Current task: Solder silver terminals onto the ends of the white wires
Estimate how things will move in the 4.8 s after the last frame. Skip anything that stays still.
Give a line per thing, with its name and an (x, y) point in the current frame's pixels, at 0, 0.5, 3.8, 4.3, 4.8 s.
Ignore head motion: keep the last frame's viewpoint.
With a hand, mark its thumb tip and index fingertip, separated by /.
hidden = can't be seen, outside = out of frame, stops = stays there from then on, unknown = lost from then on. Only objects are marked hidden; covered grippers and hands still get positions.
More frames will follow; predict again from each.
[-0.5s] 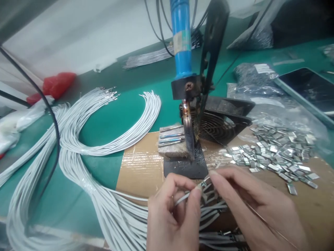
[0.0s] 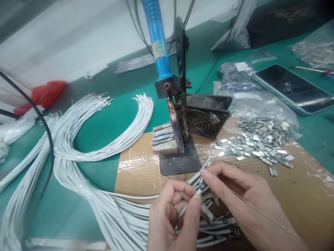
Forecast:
white wire with silver terminal: (189, 204) (191, 202) (193, 208) (198, 212) (192, 221)
thin solder wire: (250, 205) (252, 212) hidden hidden (272, 232)
left hand: (209, 193)/(198, 200) (209, 193)/(199, 203) (203, 202)/(197, 217) (210, 209)/(197, 221) (213, 223)/(205, 236)

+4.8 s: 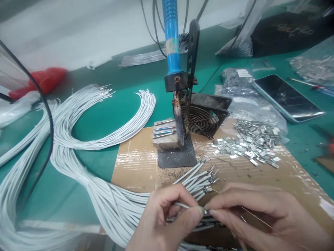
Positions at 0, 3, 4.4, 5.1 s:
thin solder wire: (254, 215) (253, 193) (245, 194) (237, 190)
small silver terminal: hidden (208, 174) (206, 175) (196, 176)
left hand: (204, 206)/(196, 220) (191, 178)/(188, 188) (193, 175)/(184, 187) (196, 183)/(191, 189)
right hand: (206, 208)/(202, 215) (211, 176)/(209, 178) (206, 173)/(204, 176) (197, 176)/(196, 182)

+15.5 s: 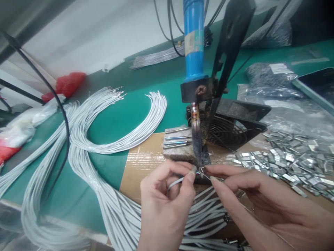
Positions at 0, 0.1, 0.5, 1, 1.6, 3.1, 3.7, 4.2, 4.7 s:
left hand: (198, 173)/(197, 180) (198, 173)/(198, 180) (198, 175)/(198, 181) (199, 175)/(198, 181) (197, 173)/(198, 180) (198, 173)/(197, 180) (191, 169)/(193, 176) stops

